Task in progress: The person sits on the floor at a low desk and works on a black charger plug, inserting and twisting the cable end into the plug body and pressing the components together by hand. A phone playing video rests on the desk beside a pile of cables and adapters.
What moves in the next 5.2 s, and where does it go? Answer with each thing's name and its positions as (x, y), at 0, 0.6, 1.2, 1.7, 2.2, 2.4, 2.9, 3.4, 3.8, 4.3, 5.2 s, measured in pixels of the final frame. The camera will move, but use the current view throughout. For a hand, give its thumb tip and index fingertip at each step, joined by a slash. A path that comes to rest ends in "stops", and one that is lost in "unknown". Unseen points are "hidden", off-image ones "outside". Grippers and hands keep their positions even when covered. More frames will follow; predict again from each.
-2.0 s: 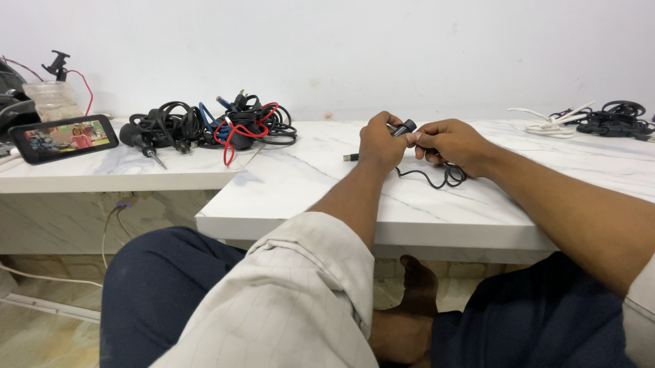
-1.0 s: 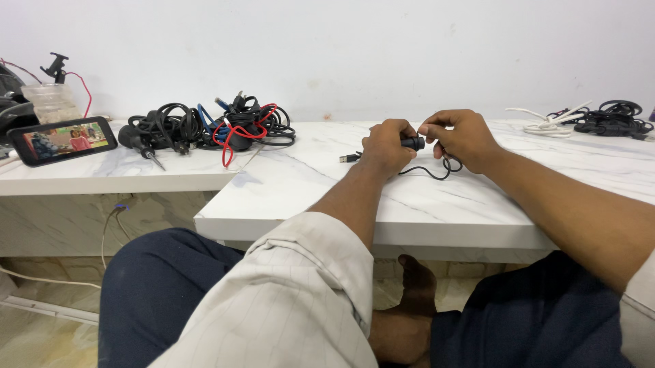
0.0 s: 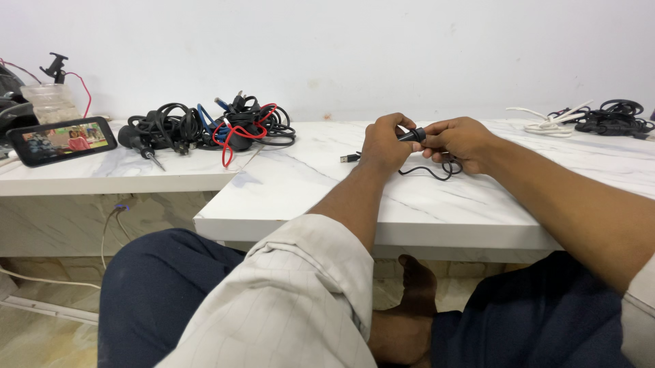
black plug with USB cable: (411, 135) (403, 128) (405, 134) (416, 143) (389, 130) (382, 123) (387, 116) (382, 136) (409, 148) (421, 134) (403, 127)
left hand: (419, 148)/(412, 130) (408, 137)/(403, 126) (408, 142)/(399, 132) (421, 154)/(411, 142) (385, 138)/(380, 136) (382, 130)/(374, 133) (397, 118)/(384, 124) (382, 139)/(377, 135) (408, 159)/(401, 152) (423, 143)/(413, 138) (406, 133)/(397, 126)
right hand: (429, 141)/(420, 140) (411, 150)/(406, 147) (416, 134)/(417, 150) (433, 98)/(422, 126) (409, 144)/(404, 156) (406, 168)/(386, 158) (386, 167)/(394, 167) (408, 197)/(395, 170) (430, 73)/(421, 87) (435, 108)/(421, 112) (411, 140)/(403, 147)

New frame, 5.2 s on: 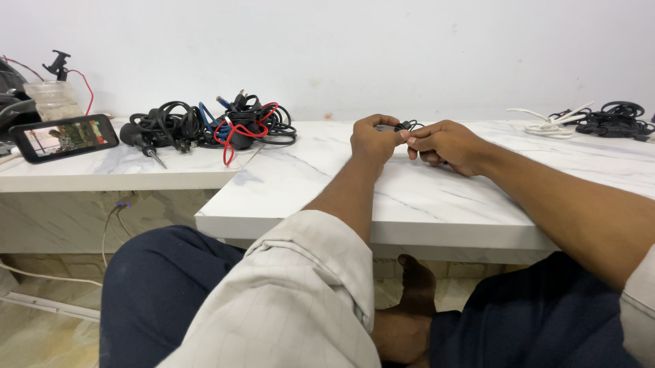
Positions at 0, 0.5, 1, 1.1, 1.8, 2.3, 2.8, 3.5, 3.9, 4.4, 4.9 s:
black plug with USB cable: (402, 128) (401, 130) (409, 129) (408, 130) (406, 129) (407, 131) (405, 139) (424, 143) (407, 128) (403, 139) (418, 150)
left hand: (405, 133)/(397, 127) (414, 138)/(403, 129) (402, 144)/(404, 124) (404, 145)/(408, 123) (407, 143)/(406, 124) (403, 144)/(403, 130) (398, 147)/(395, 137) (412, 152)/(416, 127) (400, 133)/(402, 122) (406, 152)/(393, 133) (408, 149)/(410, 139)
right hand: (411, 141)/(402, 147) (407, 128)/(406, 154) (414, 129)/(410, 146) (413, 130)/(410, 147) (410, 128)/(408, 153) (416, 138)/(416, 148) (411, 152)/(406, 152) (422, 135)/(421, 141) (413, 141)/(410, 149) (411, 157)/(407, 162) (418, 138)/(420, 143)

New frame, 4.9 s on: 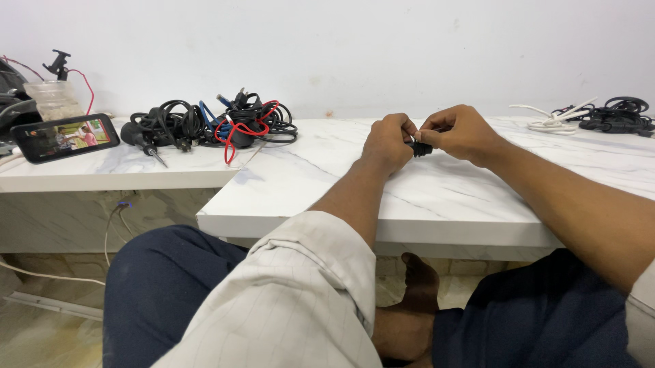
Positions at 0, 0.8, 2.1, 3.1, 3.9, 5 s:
black plug with USB cable: (419, 148) (410, 129) (427, 149) (410, 135) (433, 142) (407, 135)
left hand: (409, 147)/(411, 138) (400, 137)/(395, 125) (413, 154)/(414, 140) (404, 146)/(397, 133) (420, 150)/(417, 138) (400, 141)/(397, 135)
right hand: (419, 136)/(421, 141) (417, 146)/(411, 154) (431, 135)/(430, 135) (416, 155)/(416, 161) (430, 129)/(428, 131) (420, 146)/(417, 150)

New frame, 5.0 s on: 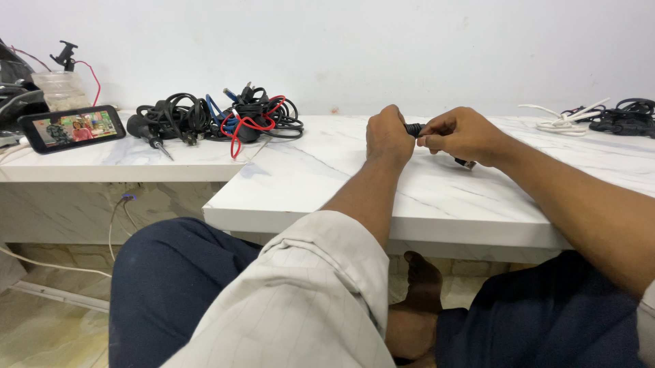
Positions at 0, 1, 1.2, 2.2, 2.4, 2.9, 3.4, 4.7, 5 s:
black plug with USB cable: (412, 130) (440, 145) (438, 132) (407, 128) (412, 138) (420, 143) (426, 140) (439, 155) (444, 155)
left hand: (405, 136)/(402, 130) (422, 150)/(428, 132) (423, 139)/(425, 123) (398, 136)/(395, 127) (406, 140)/(399, 136) (403, 144)/(409, 140) (418, 145)/(417, 138) (428, 160)/(430, 144) (434, 160)/(448, 142)
right hand: (425, 142)/(423, 146) (437, 132)/(439, 131) (443, 137)/(431, 139) (412, 150)/(426, 155) (419, 142)/(425, 142) (426, 129)/(425, 125) (427, 129)/(429, 120) (441, 111)/(453, 103) (444, 118)/(437, 118)

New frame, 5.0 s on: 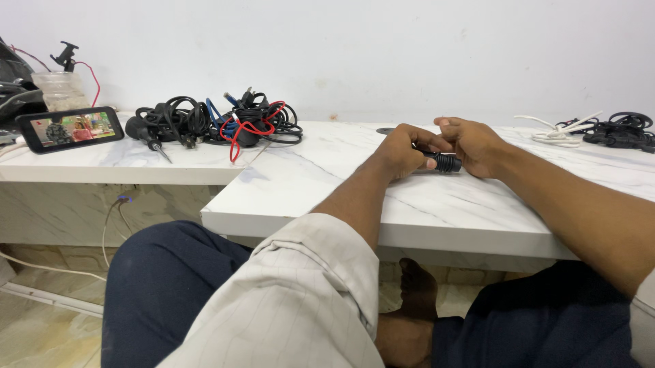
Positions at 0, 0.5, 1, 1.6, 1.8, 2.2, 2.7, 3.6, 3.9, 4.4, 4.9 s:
black plug with USB cable: (443, 162) (435, 127) (433, 119) (433, 123) (430, 119) (422, 119) (421, 126) (424, 128) (421, 127) (409, 126) (413, 131)
left hand: (433, 167)/(447, 149) (426, 132)/(426, 123) (423, 125)/(424, 118) (422, 127)/(421, 125) (420, 124)/(416, 122) (414, 127)/(406, 124) (417, 140)/(409, 127) (421, 149)/(424, 136) (421, 151)/(414, 135) (422, 144)/(398, 137) (413, 141)/(403, 137)
right hand: (443, 126)/(436, 126) (454, 96)/(426, 124) (436, 125)/(423, 124) (430, 139)/(428, 143) (425, 135)/(425, 143) (419, 133)/(419, 150) (425, 142)/(420, 152) (419, 132)/(420, 155) (418, 131)/(420, 157) (418, 131)/(419, 152) (413, 145)/(418, 152)

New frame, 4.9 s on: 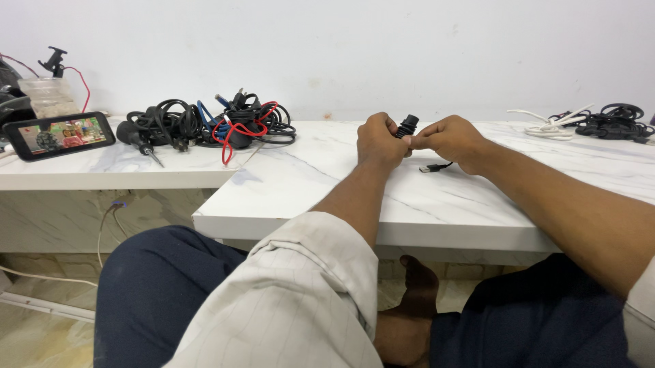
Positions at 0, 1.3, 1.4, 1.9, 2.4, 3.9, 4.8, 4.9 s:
left hand: (406, 138)/(396, 135) (413, 150)/(404, 135) (413, 150)/(401, 136) (408, 146)/(396, 131) (408, 140)/(403, 127) (404, 140)/(402, 128) (411, 141)/(401, 126) (411, 141)/(399, 128)
right hand: (406, 142)/(412, 149) (411, 136)/(411, 148) (411, 137)/(412, 150) (413, 141)/(412, 154) (406, 128)/(412, 151) (404, 127)/(409, 143) (417, 136)/(413, 140) (417, 135)/(414, 138)

